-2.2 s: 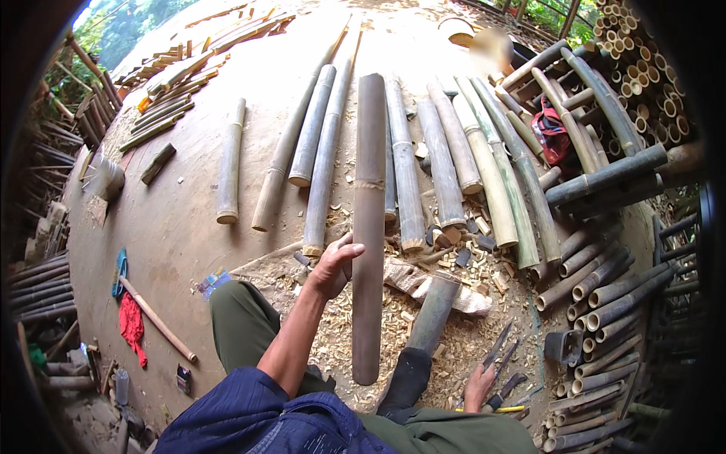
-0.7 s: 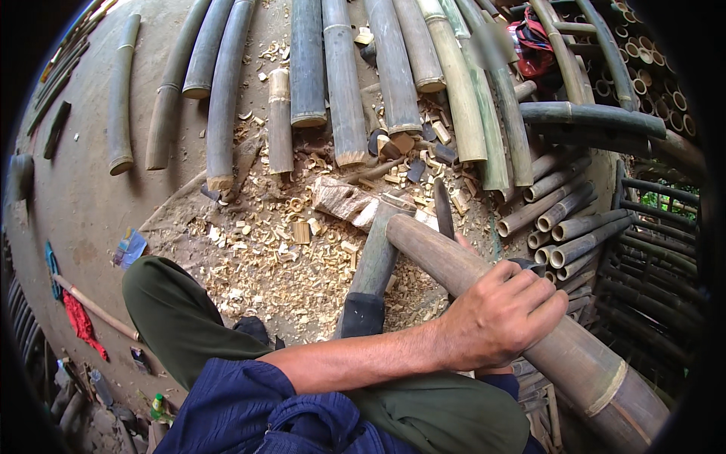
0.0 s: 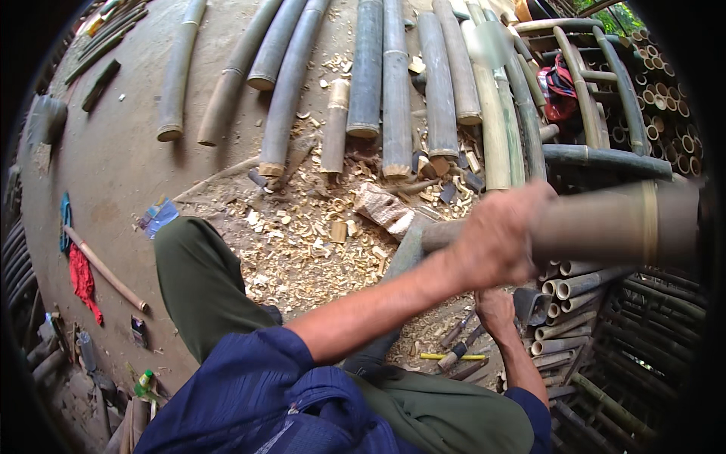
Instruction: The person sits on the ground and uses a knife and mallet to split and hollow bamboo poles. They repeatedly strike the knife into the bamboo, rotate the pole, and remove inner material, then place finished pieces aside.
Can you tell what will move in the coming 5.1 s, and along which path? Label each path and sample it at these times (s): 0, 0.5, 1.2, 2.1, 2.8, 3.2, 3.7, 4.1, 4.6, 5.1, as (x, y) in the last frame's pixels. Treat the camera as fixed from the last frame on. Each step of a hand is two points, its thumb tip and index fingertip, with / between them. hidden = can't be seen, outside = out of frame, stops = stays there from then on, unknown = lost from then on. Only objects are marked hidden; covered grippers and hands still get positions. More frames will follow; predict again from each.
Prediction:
brown bamboo pole: (550, 229) (322, 107) (306, 90) stops
straight knife with black handle: (445, 269) (439, 305) (413, 223) (409, 203) (399, 197) (395, 197) (392, 197) (392, 198) (386, 197) (397, 211)
wooden club mallet: hidden hidden hidden (456, 322) (560, 233) (558, 173) (598, 162) (488, 198) (490, 197) (520, 285)
left hand: (534, 258)/(538, 206) (329, 165)/(301, 153) (380, 248)/(380, 246) (390, 195)/(361, 182) (381, 198)/(363, 184) (385, 202)/(357, 182) (380, 201)/(351, 180) (385, 202)/(358, 182) (370, 204)/(350, 187) (369, 197)/(356, 195)
right hand: (475, 289)/(481, 286) (438, 307)/(427, 312) (409, 348)/(430, 347) (444, 359)/(438, 341) (524, 291)/(540, 250) (548, 235)/(556, 208) (568, 234)/(576, 200) (487, 257)/(503, 226) (484, 255)/(497, 227) (505, 306)/(494, 297)

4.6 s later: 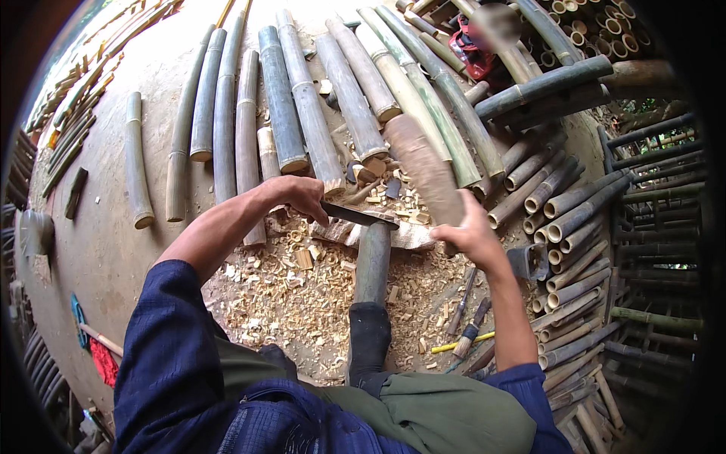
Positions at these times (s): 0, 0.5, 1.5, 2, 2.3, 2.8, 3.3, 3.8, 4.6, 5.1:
straight knife with black handle: (346, 213) (357, 222) (341, 252) (343, 252) (344, 248) (348, 248) (344, 250) (340, 247) (349, 249) (367, 204)
wooden club mallet: (429, 176) (497, 248) (399, 267) (397, 267) (391, 263) (391, 302) (365, 341) (382, 262) (380, 295) (477, 233)
left hand: (332, 224)/(312, 215) (327, 217)/(315, 219) (314, 249)/(311, 249) (313, 249)/(310, 250) (314, 245)/(311, 247) (314, 239)/(309, 244) (313, 239)/(310, 242) (311, 235)/(310, 237) (332, 256)/(324, 241) (351, 208)/(329, 204)
right hand: (442, 231)/(450, 201) (487, 275)/(477, 270) (429, 258)/(430, 251) (422, 266)/(422, 261) (423, 259)/(423, 251) (417, 272)/(414, 264) (401, 286)/(402, 279) (420, 250)/(418, 241) (429, 299)/(422, 266) (476, 273)/(472, 257)

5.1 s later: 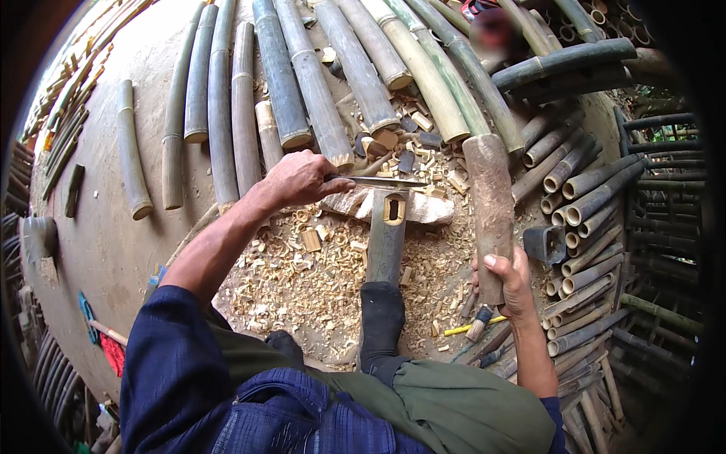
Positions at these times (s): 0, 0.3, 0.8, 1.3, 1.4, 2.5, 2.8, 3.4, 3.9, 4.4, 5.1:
straight knife with black handle: (370, 180) (365, 186) (362, 186) (353, 188) (358, 188) (352, 191) (356, 249) (335, 226) (338, 222) (337, 188) (352, 227)
wooden club mallet: (492, 213) (493, 197) (425, 177) (435, 126) (468, 125) (393, 167) (468, 176) (398, 236) (384, 294) (368, 307) (440, 277)
left hand: (352, 186)/(329, 182) (349, 193)/(324, 189) (346, 193)/(321, 190) (340, 196)/(315, 192) (345, 196)/(319, 190) (339, 200)/(309, 199) (333, 254)/(324, 236) (304, 223)/(301, 223) (304, 217)/(302, 217) (320, 207)/(308, 212) (316, 224)/(314, 224)
right hand: (493, 260)/(486, 239) (488, 248)/(488, 215) (439, 220)/(457, 194) (441, 187)/(461, 155) (431, 195)/(454, 164) (419, 212)/(430, 175) (470, 214)/(462, 189) (430, 232)/(424, 210) (415, 248)/(412, 234) (419, 295)/(411, 275) (476, 243)/(473, 232)

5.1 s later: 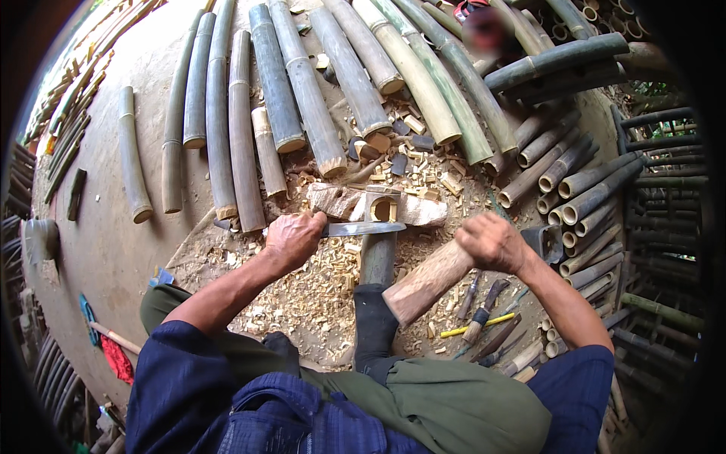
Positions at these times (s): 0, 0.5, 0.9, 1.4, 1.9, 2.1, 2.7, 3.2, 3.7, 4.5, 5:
straight knife with black handle: (346, 229) (345, 228) (344, 228) (361, 189) (344, 191) (341, 194) (339, 198) (363, 197) (358, 196) (344, 238) (334, 223)
wooden club mallet: (433, 278) (431, 261) (440, 268) (482, 209) (412, 197) (395, 184) (371, 185) (456, 184) (463, 203) (457, 212) (387, 234)
left hand: (311, 227)/(309, 227) (311, 225)/(307, 227) (311, 225)/(309, 227) (343, 199)/(315, 201) (327, 202)/(301, 200) (325, 203)/(299, 201) (327, 203)/(298, 200) (349, 207)/(322, 208) (345, 205)/(318, 203) (318, 248)/(314, 229) (302, 222)/(300, 223)
right hand: (469, 244)/(465, 232) (472, 239)/(471, 231) (475, 239)/(473, 226) (473, 254)/(486, 220) (422, 247)/(438, 208) (412, 234)/(425, 197) (396, 226)/(408, 193) (461, 222)/(463, 185) (447, 243)/(469, 204) (445, 248)/(465, 214) (426, 231)/(421, 213)

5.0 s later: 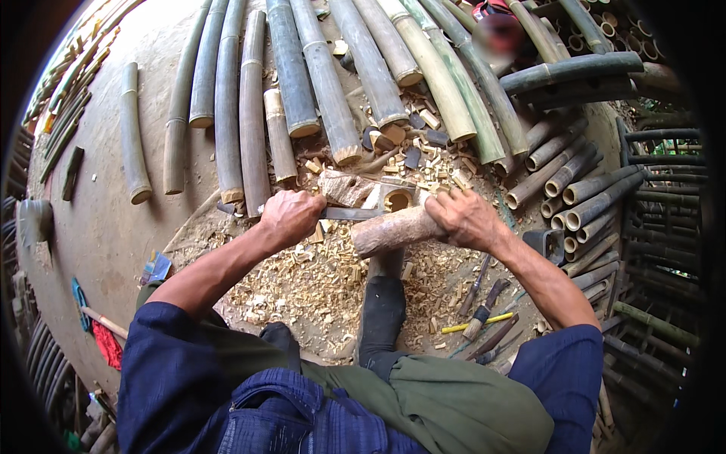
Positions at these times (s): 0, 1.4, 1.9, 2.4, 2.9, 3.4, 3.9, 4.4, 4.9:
straight knife with black handle: (343, 213) (336, 206) (362, 213) (393, 183) (473, 255) (469, 234) stops
wooden club mallet: (400, 228) (388, 226) (410, 262) (477, 219) (442, 300) stops
curved carving knife with wrapped handle: (482, 312) (482, 312) (482, 312) (482, 312) (482, 312) (496, 298) (529, 298) (562, 277) (459, 248)
left hand: (311, 210)/(310, 211) (312, 207)/(305, 209) (328, 211)/(325, 210) (377, 193)/(354, 200) (456, 286)/(451, 275) (344, 302)/(344, 298) (338, 284)/(342, 280) (359, 304)/(361, 298) (475, 311)/(512, 288)
right hand: (438, 228)/(435, 209) (430, 229)/(426, 208) (444, 247)/(443, 229) (458, 261)/(481, 235) (435, 295)/(449, 277) (472, 287)/(487, 284) (519, 292)/(525, 290) (563, 263)/(559, 267) (453, 258)/(449, 244)

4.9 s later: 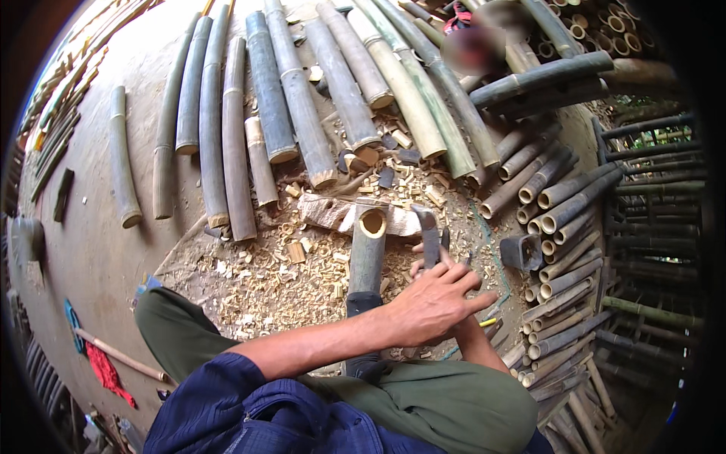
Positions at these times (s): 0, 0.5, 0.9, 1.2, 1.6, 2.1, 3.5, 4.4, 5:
curved carving knife with wrapped handle: (432, 259) (420, 213) (410, 178) (406, 236) (366, 284) (343, 255) (331, 277) (328, 244) (317, 238)
left hand: (452, 317)/(486, 293) (431, 269)/(455, 240) (425, 201)/(400, 156) (437, 247)/(431, 193) (385, 277)/(407, 242) (309, 265)/(306, 256) (339, 303)/(323, 297) (315, 265)/(303, 251) (297, 258)/(292, 246)
right hand: (429, 269)/(425, 256) (413, 240)/(413, 237) (402, 204)/(394, 189) (428, 244)/(423, 229) (377, 264)/(368, 255) (366, 246)/(344, 252) (348, 245)/(341, 258) (353, 231)/(342, 232) (343, 228)/(333, 228)

